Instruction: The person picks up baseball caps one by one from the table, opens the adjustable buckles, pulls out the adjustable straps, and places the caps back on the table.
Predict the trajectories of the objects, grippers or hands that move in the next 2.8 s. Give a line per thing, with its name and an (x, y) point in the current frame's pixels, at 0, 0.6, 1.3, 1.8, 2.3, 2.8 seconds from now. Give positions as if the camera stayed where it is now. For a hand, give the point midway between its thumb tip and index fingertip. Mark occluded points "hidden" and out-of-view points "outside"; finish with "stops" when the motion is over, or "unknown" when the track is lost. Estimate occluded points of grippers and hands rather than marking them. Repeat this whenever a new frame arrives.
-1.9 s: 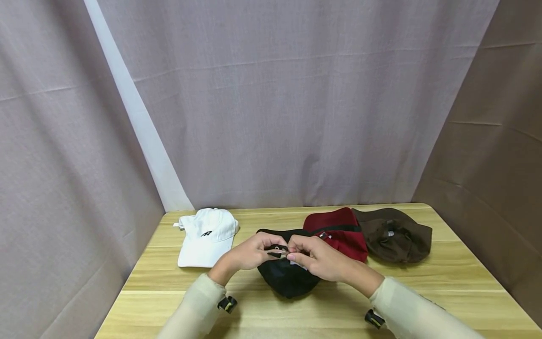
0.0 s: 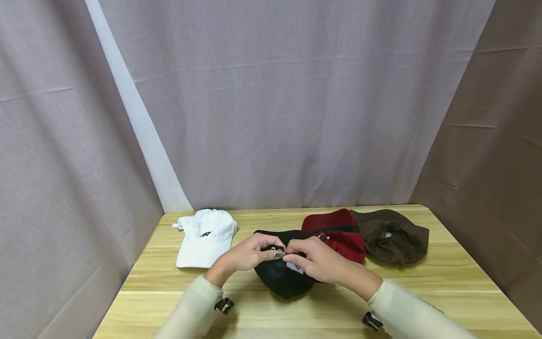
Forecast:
left hand: (293, 254) (293, 255) (288, 250) (270, 245) (272, 254) (272, 246)
right hand: (295, 260) (298, 259) (299, 251) (302, 248) (304, 245) (314, 232)

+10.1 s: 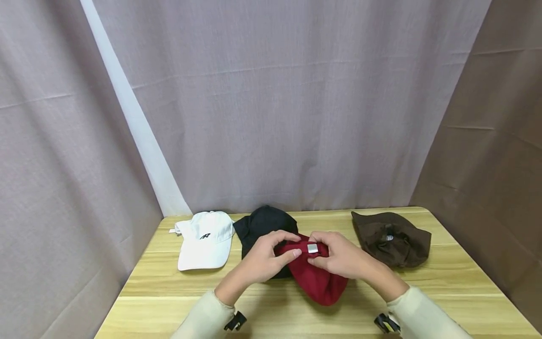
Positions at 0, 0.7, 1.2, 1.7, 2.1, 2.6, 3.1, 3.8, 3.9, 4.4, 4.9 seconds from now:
dark red baseball cap: (318, 270) (321, 280) (318, 283) (315, 283) (311, 282) (318, 286) stops
left hand: (309, 245) (316, 256) (316, 254) (313, 251) (311, 250) (320, 258) (321, 254) (322, 255) (321, 255) stops

